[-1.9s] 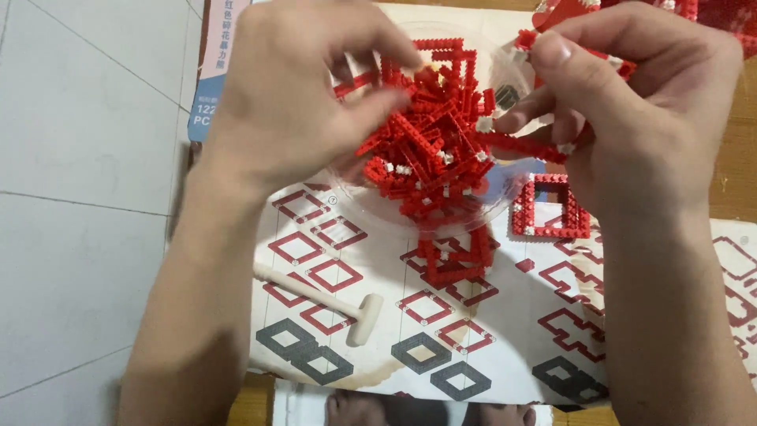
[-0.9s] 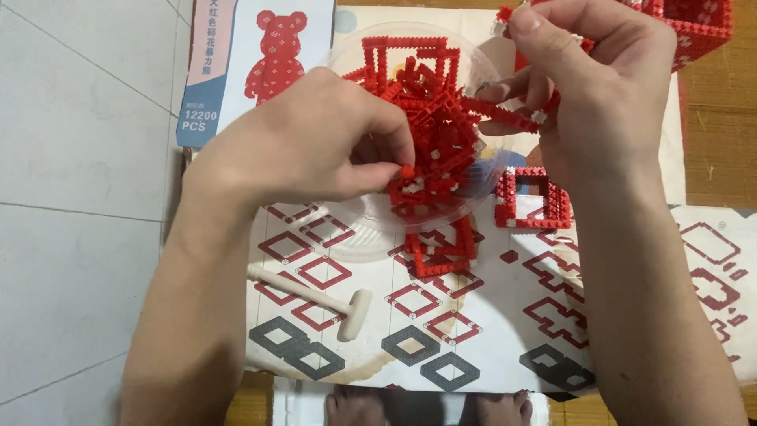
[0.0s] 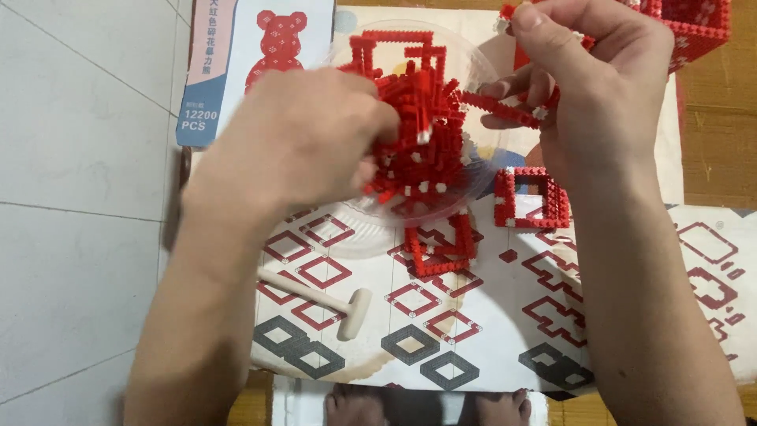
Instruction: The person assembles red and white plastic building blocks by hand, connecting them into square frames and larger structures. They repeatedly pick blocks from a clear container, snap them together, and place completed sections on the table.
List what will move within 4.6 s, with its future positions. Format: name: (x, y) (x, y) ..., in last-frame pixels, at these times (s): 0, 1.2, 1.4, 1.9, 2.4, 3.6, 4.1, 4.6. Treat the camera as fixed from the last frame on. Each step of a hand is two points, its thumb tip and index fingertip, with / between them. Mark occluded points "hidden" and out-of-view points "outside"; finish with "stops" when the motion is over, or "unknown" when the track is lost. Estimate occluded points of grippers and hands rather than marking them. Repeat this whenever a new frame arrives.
red and white block frame: (526, 69) (505, 69) (509, 64) (516, 57) (526, 64) (459, 89) stops
all-red open block frame: hidden (324, 78) (324, 78) hidden hidden hidden hidden (309, 73)
clear plastic container of blocks: (405, 122) (386, 114) stops
left hand: (357, 161)/(363, 151) (412, 140)/(395, 163) (413, 136)/(401, 152) (425, 145)/(451, 110) (382, 121)/(427, 102) (428, 58)/(431, 30) (340, 18)/(293, 12) (318, 28)/(304, 31)
right hand: (518, 13)/(513, 25) (522, 10)/(511, 39) (531, 7)/(515, 35) outside/(525, 24) outside/(524, 28) (421, 155)/(478, 20) (427, 115)/(486, 23) (429, 118)/(490, 10)

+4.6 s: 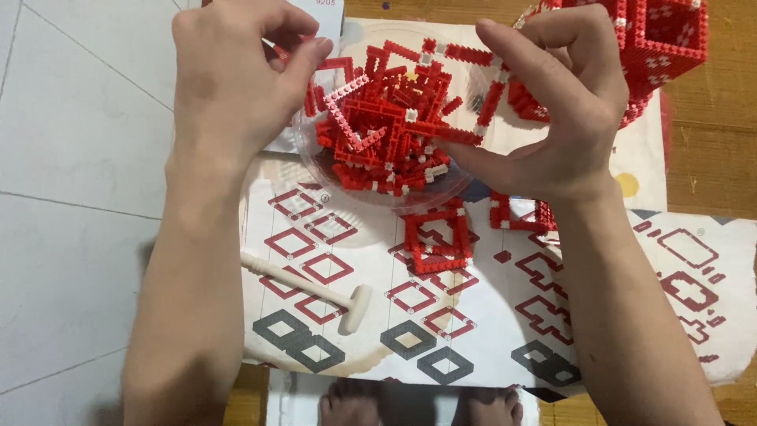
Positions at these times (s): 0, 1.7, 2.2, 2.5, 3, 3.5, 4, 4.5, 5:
red and white block frame: (458, 92) (617, 25) (491, 35) (500, 38) (517, 30) (505, 52) (563, 40) (625, 15) (607, 31)
all-red open block frame: (319, 78) hidden (411, 140) (411, 143) (411, 135) (407, 144) (460, 42) (509, 3) (529, 101)
small red block: hidden hidden hidden hidden hidden hidden (402, 71) (444, 89) hidden
right hand: (432, 123)/(490, 26) (558, 38)/outside (457, 65)/(492, 25) (458, 60)/(521, 20) (483, 72)/(520, 16) (487, 92)/(471, 61) (460, 96)/(559, 29) (507, 38)/outside (510, 113)/(573, 14)

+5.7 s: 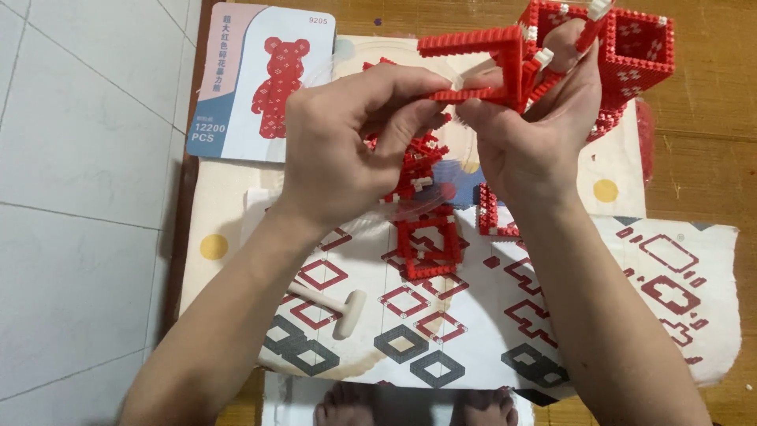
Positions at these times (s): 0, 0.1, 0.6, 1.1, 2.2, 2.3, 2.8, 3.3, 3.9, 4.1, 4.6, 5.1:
red and white block frame: (562, 57) (561, 58) (549, 53) (587, 61) (481, 87) (484, 91) (426, 94) (455, 58) (455, 53) (450, 58) (451, 56) (456, 51)
small red block: hidden hidden hidden hidden (418, 93) (420, 102) (435, 115) (428, 105) (426, 96) (425, 97) (423, 102) (431, 96)
left hand: (431, 101)/(443, 89) (430, 101)/(443, 94) (426, 94)/(435, 88) (440, 106)/(435, 105) (422, 108)/(419, 75) (425, 113)/(421, 90) (423, 120)/(428, 96) (425, 105)/(431, 89) (426, 98)/(429, 84) (425, 99)/(423, 86) (416, 97)/(427, 87) (420, 92)/(425, 78)
right hand: (466, 104)/(545, 53) (464, 105)/(542, 54) (458, 105)/(530, 47) (465, 98)/(594, 24) (428, 129)/(487, 53) (432, 131)/(487, 45) (441, 137)/(481, 80) (450, 114)/(481, 94) (446, 117)/(488, 94) (443, 120)/(487, 99) (443, 116)/(489, 93) (448, 111)/(492, 89)

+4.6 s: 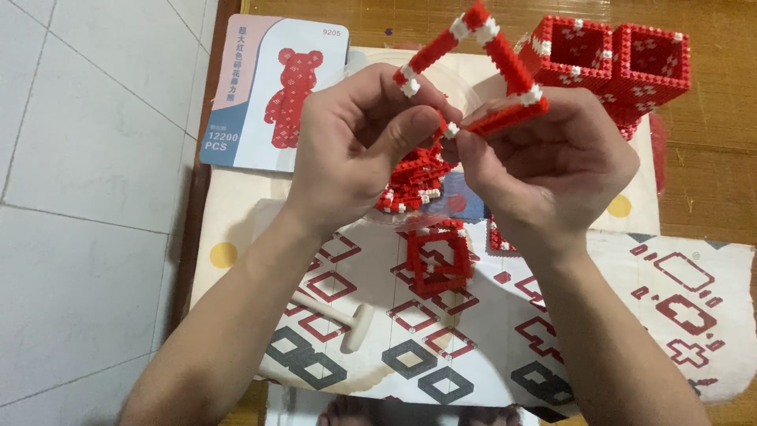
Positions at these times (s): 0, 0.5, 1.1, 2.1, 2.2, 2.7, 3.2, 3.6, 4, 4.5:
red and white block frame: (470, 73) (475, 69) (505, 70) (486, 94) (485, 83) (581, 18) (596, 36) (590, 30) (589, 20) (590, 17)
clear plastic container of blocks: (405, 151) (405, 151) (405, 151) (405, 151) (405, 151) (405, 151) (393, 140) stops
left hand: (435, 115)/(445, 104) (439, 110)/(443, 95) (448, 136)/(443, 107) (446, 133)/(449, 115) (449, 126)/(447, 107) (419, 109)/(435, 65) (425, 185)/(390, 171) (412, 182)/(387, 172) (394, 169)/(383, 187) (397, 155)/(388, 190)
right hand: (460, 132)/(507, 110) (465, 127)/(510, 107) (475, 123)/(502, 109) (468, 128)/(499, 119) (465, 131)/(500, 114) (554, 76)/(575, 40) (552, 65)/(581, 54) (539, 66)/(561, 49) (537, 67)/(565, 33) (542, 61)/(572, 27)

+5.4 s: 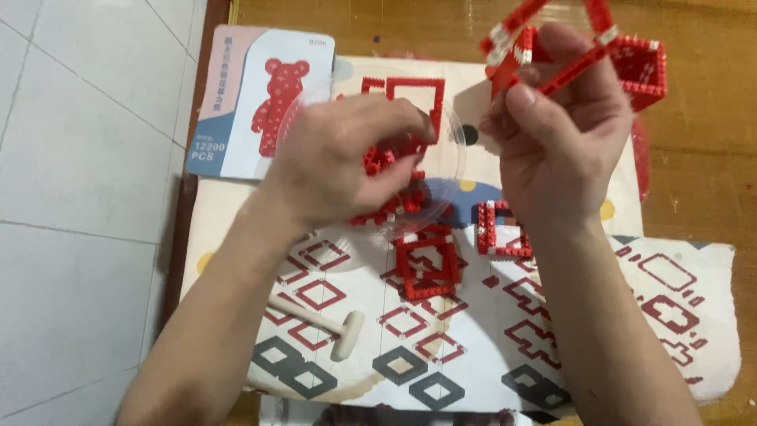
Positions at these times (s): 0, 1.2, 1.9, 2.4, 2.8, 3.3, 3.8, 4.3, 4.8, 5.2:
red and white block frame: (550, 41) (519, 54) (490, 156) (494, 133) (491, 138) (495, 127) (501, 105) (499, 94) (505, 93) (506, 100)
small red block: (414, 144) (411, 166) (432, 161) (434, 150) (434, 155) (437, 149) (453, 142) (457, 133) (458, 134) (454, 140)
left hand: (409, 157)/(421, 155) (417, 179)/(410, 154) (432, 172)/(407, 157) (431, 155)/(411, 154) (430, 156)/(411, 148) (432, 154)/(422, 137) (439, 139)/(433, 128) (438, 124)/(435, 119) (435, 127)/(436, 118) (439, 135)/(437, 123)
right hand: (514, 94)/(540, 39) (479, 112)/(518, 57) (456, 163)/(486, 154) (455, 165)/(484, 155) (447, 171)/(475, 163) (453, 165)/(473, 157) (453, 151)/(477, 148) (452, 144)/(476, 131) (458, 148)/(482, 134) (453, 151)/(479, 140)

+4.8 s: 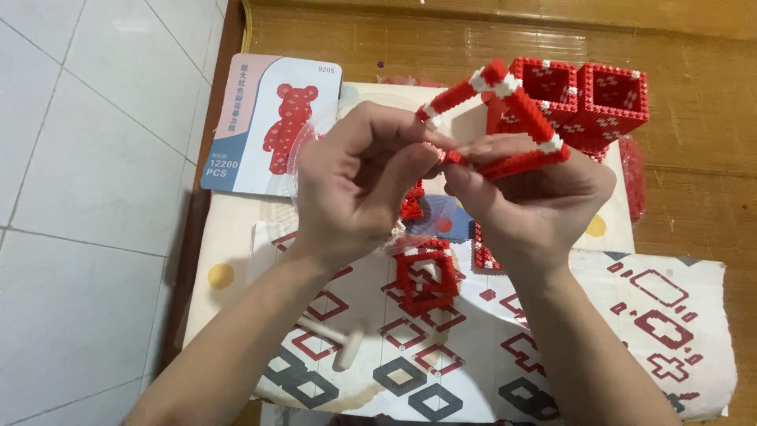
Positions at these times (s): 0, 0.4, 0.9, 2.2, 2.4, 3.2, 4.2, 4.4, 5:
red and white block frame: (492, 121) (493, 127) (487, 125) (506, 188) (502, 174) (484, 182) (496, 149) (497, 158) (509, 166)
left hand: (430, 150)/(432, 142) (434, 157)/(432, 146) (433, 154)/(431, 141) (433, 170)/(440, 160) (439, 174)/(441, 156) (431, 179)/(426, 165) (440, 166)/(437, 156) (440, 166)/(434, 159) (445, 191)/(442, 159)
right hand: (452, 168)/(474, 156) (448, 171)/(472, 161) (447, 170)/(469, 157) (476, 174)/(491, 159) (458, 172)/(490, 151) (450, 171)/(470, 158) (455, 163)/(489, 152) (456, 166)/(483, 151) (467, 176)/(497, 155)

